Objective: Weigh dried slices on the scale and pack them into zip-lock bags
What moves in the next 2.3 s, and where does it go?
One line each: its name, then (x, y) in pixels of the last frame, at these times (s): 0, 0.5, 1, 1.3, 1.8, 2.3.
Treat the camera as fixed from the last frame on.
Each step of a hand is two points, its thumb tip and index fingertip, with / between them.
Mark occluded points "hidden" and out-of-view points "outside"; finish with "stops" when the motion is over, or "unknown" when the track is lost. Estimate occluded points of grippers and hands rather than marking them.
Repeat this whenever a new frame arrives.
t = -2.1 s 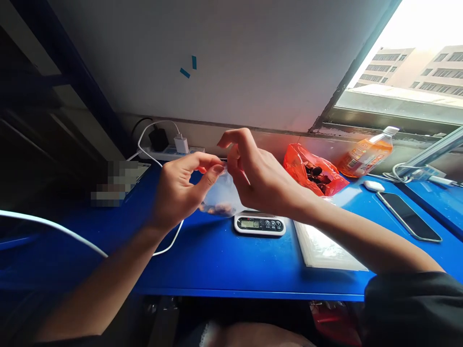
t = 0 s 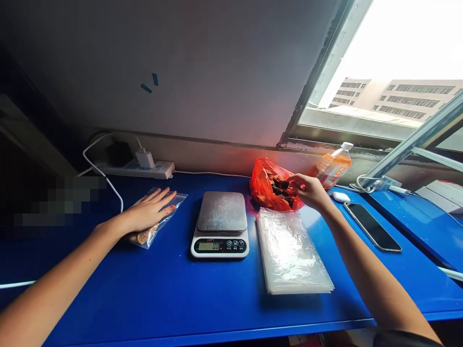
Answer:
dark brown dried slice: hidden (288, 182) (226, 202) (220, 205) stops
left hand: (176, 207)/(176, 193) (172, 211)/(172, 195) (172, 213)/(174, 197) (172, 215)/(175, 198) stops
right hand: (294, 186)/(287, 183) (286, 183)/(283, 183) (228, 203)/(227, 202) (233, 207)/(228, 201) (278, 176)/(274, 175) (275, 172)/(278, 175)

